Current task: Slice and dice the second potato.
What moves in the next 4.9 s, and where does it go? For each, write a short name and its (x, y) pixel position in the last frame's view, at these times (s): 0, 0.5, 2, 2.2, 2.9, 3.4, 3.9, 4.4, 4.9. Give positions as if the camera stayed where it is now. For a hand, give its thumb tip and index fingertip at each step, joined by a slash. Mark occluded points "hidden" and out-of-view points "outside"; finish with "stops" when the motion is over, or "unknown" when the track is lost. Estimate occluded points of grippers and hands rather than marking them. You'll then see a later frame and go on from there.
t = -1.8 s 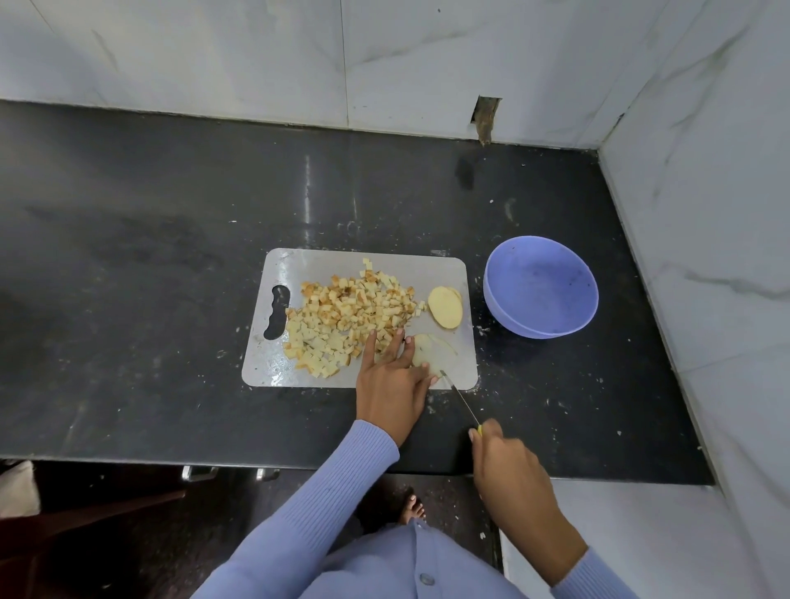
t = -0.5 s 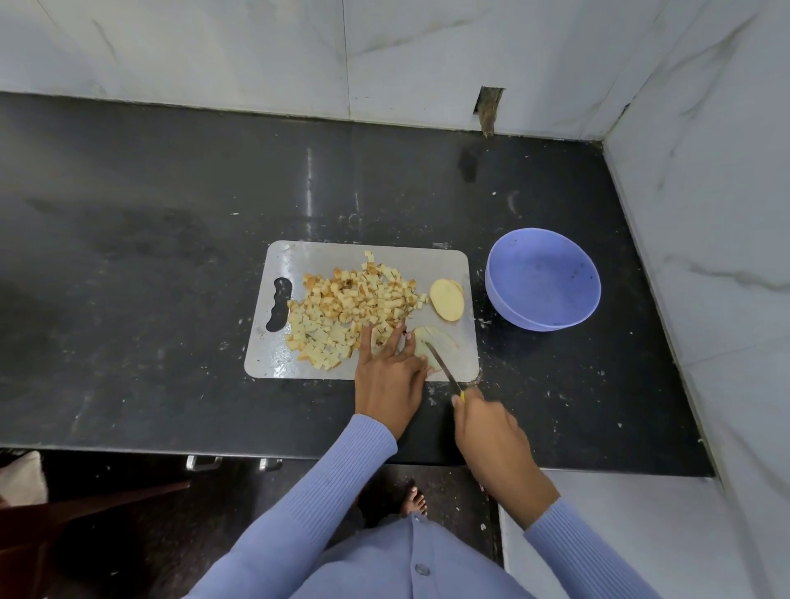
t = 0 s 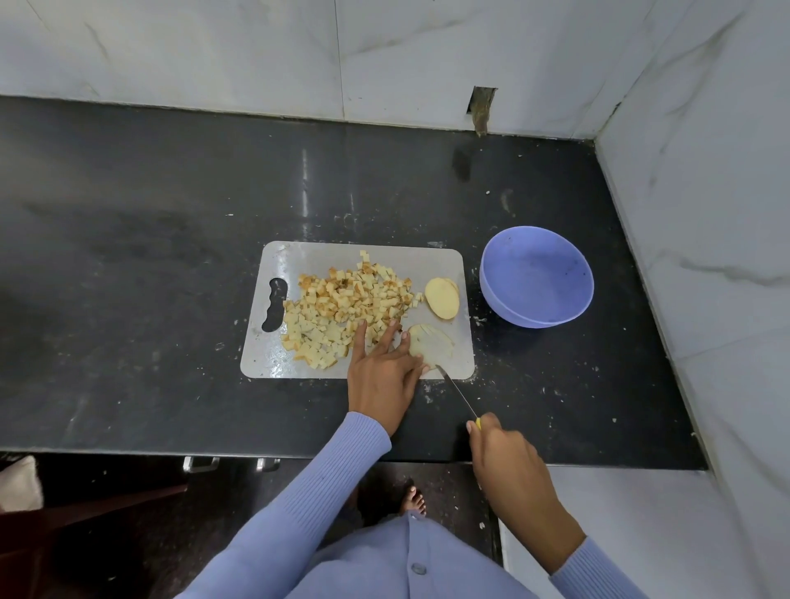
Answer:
small knife with yellow handle: (462, 396) (438, 359) (427, 356) (425, 355) (459, 396) (491, 371) (482, 360) (457, 347) (444, 343)
left hand: (420, 364)/(418, 368) (424, 360)/(419, 364) (409, 358)/(409, 362) (410, 355)/(408, 359) (409, 357)/(406, 363) (420, 349)/(448, 340) (438, 351)/(441, 337) (434, 345)/(425, 327) (429, 375)/(424, 362)
right hand: (468, 418)/(474, 429) (444, 376)/(451, 397) (433, 374)/(439, 393) (433, 373)/(439, 386) (469, 416)/(477, 427) (496, 389)/(500, 412) (487, 377)/(488, 400) (462, 366)/(464, 385) (450, 361)/(456, 379)

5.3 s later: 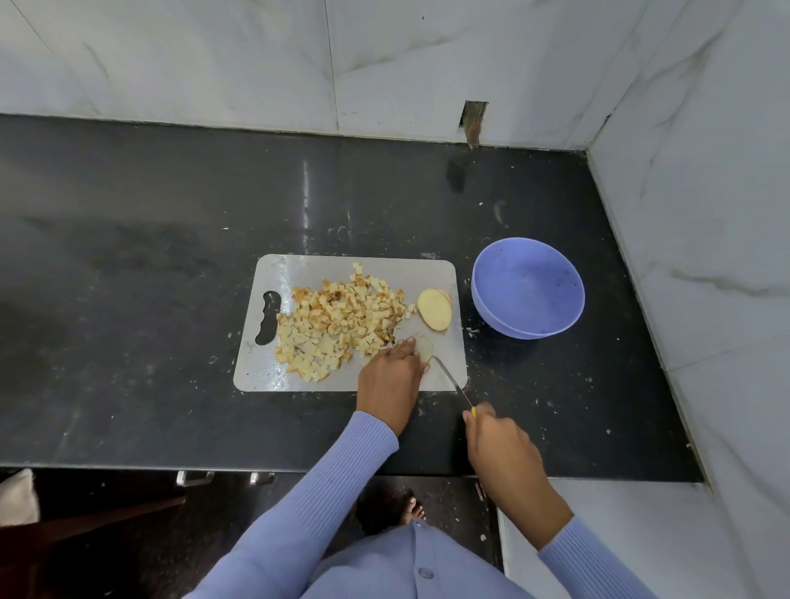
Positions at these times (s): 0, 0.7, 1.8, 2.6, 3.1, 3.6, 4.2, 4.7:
small knife with yellow handle: (457, 387) (435, 357) (453, 398) (431, 379) (438, 380) (415, 368) (433, 383) (407, 368)
left hand: (422, 382)/(416, 375) (418, 381)/(412, 362) (412, 369)/(408, 367) (408, 367)/(403, 374) (400, 370)/(397, 370) (400, 371)/(397, 371) (395, 368)/(394, 370) (393, 369)/(392, 369)
right hand: (463, 407)/(471, 416) (442, 376)/(449, 389) (459, 420)/(469, 434) (438, 399)/(447, 410) (446, 400)/(453, 422) (425, 387)/(433, 401) (441, 402)/(449, 420) (413, 386)/(422, 402)

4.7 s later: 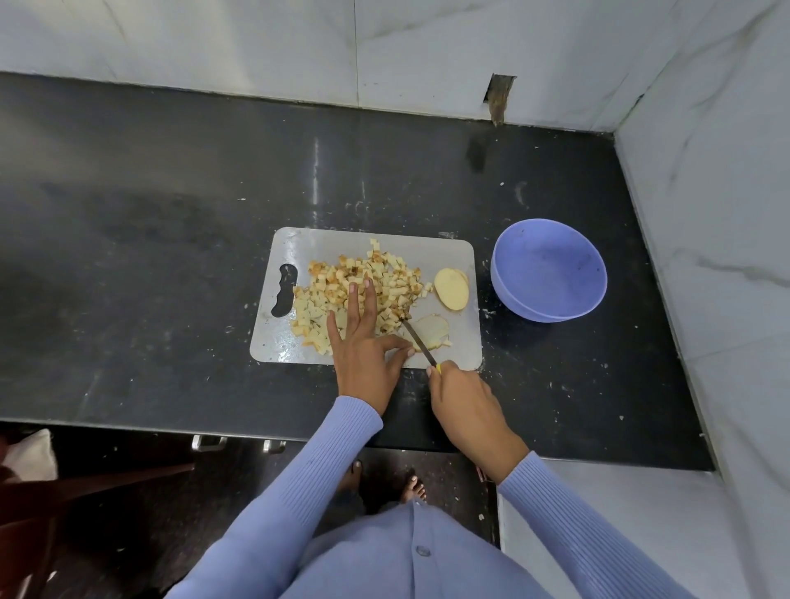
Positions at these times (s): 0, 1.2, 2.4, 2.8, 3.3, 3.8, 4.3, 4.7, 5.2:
small knife with yellow handle: (422, 346) (450, 304) (407, 266) (414, 253) (460, 271) (432, 268) (451, 242) (433, 235) (453, 251)
thin pale potato slice: (427, 332) (427, 332) (399, 313) hidden hidden hidden hidden hidden hidden
left hand: (408, 346)/(407, 347) (416, 348)/(417, 335) (373, 317)/(377, 309) (373, 317)/(375, 309) (367, 315)/(371, 308) (352, 313)/(359, 303) (397, 337)/(398, 326) (405, 307)/(401, 310) (391, 301)/(392, 303)
right hand: (428, 364)/(436, 380) (440, 354)/(458, 340) (407, 312)/(420, 297) (412, 295)/(415, 286) (450, 309)/(449, 305) (413, 333)/(431, 307) (424, 289)/(441, 280) (427, 270)/(432, 276) (440, 294)/(458, 278)

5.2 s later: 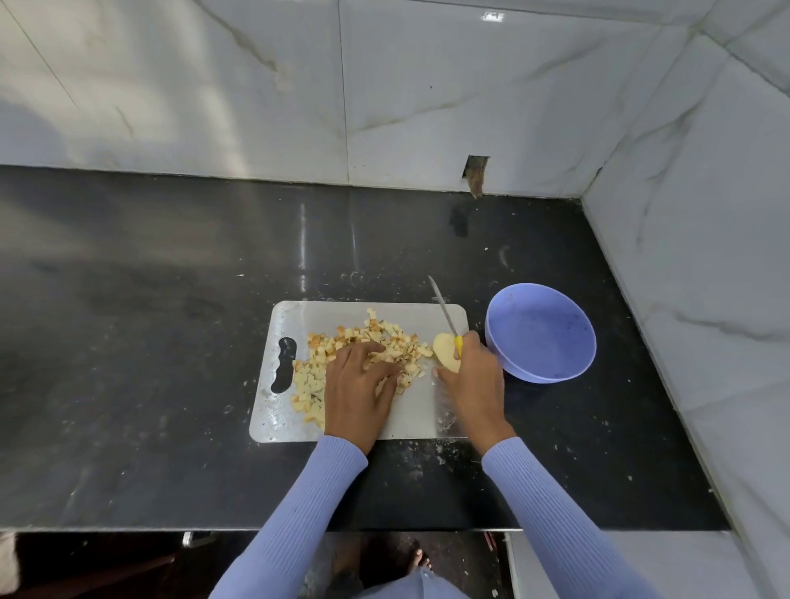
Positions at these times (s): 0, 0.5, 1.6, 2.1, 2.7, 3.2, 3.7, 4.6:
small knife with yellow handle: (448, 317) (441, 286) (446, 308) (477, 398) (462, 413) (475, 443) (456, 413) (459, 417)
thick oval potato slice: (446, 351) (448, 325) (442, 346) stops
left hand: (392, 372)/(393, 373) (408, 376)/(405, 374) (433, 407)/(430, 391) (435, 432)/(442, 415) (443, 423)/(442, 409) (443, 415)/(441, 407) (437, 420)/(438, 413) (436, 420)/(435, 415)
right hand: (438, 361)/(455, 344) (455, 312)/(460, 311) (460, 338)/(456, 335) (476, 419)/(481, 427) (467, 434)/(469, 448) (479, 470)/(486, 477) (463, 432)/(469, 448) (465, 438)/(472, 450)

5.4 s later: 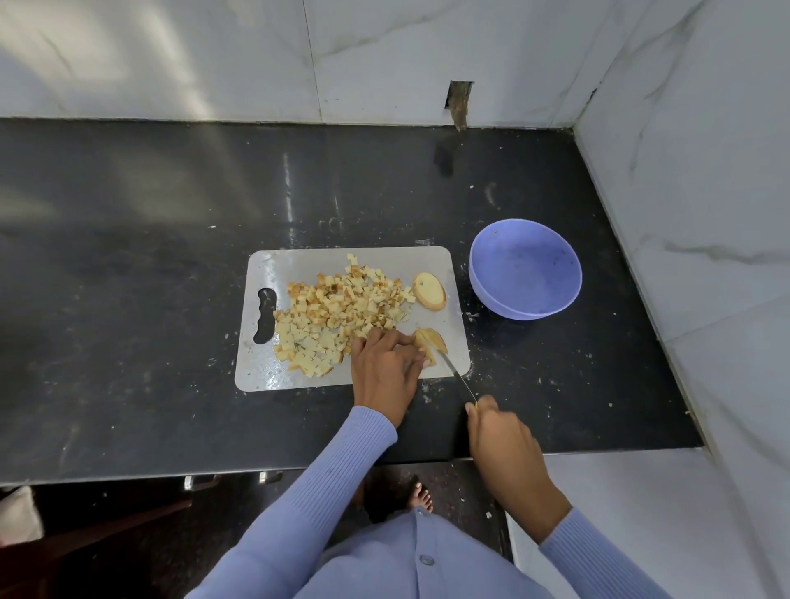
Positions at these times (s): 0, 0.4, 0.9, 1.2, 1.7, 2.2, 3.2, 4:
small knife with yellow handle: (459, 379) (436, 353) (438, 365) (459, 383) (432, 359) (430, 360) (482, 370) (440, 349)
left hand: (420, 362)/(421, 358) (418, 364)/(417, 360) (418, 363)/(416, 358) (418, 363)/(417, 358) (415, 364)/(415, 361) (417, 363)/(415, 359) (420, 349)/(437, 341) (424, 367)/(427, 359)
right hand: (468, 403)/(475, 414) (442, 371)/(449, 384) (448, 384)/(456, 393) (469, 405)/(477, 416) (440, 375)/(448, 386) (443, 381)/(448, 384) (486, 387)/(490, 408) (447, 370)/(453, 378)

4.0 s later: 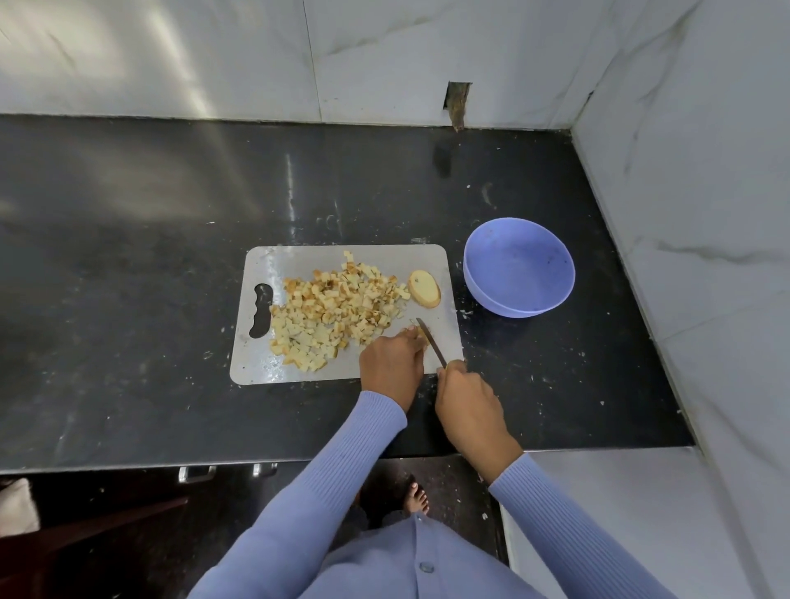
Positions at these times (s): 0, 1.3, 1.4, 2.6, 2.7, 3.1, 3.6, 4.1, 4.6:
small knife with yellow handle: (433, 346) (438, 371) (444, 379) (451, 380) (453, 383) (426, 348) (422, 351) (428, 356) (414, 350)
left hand: (417, 363)/(421, 355) (413, 355)/(418, 345) (413, 352)/(416, 344) (418, 352)/(422, 346) (417, 350)/(420, 341) (404, 357)/(404, 343) (404, 357)/(409, 355) (401, 354)/(400, 354) (402, 352)/(403, 354)
right hand: (440, 366)/(446, 375) (447, 394)/(454, 404) (452, 399)/(459, 413) (459, 401)/(466, 413) (460, 401)/(468, 416) (430, 365)/(439, 382) (431, 369)/(439, 380) (436, 374)/(444, 390) (424, 366)/(432, 379)

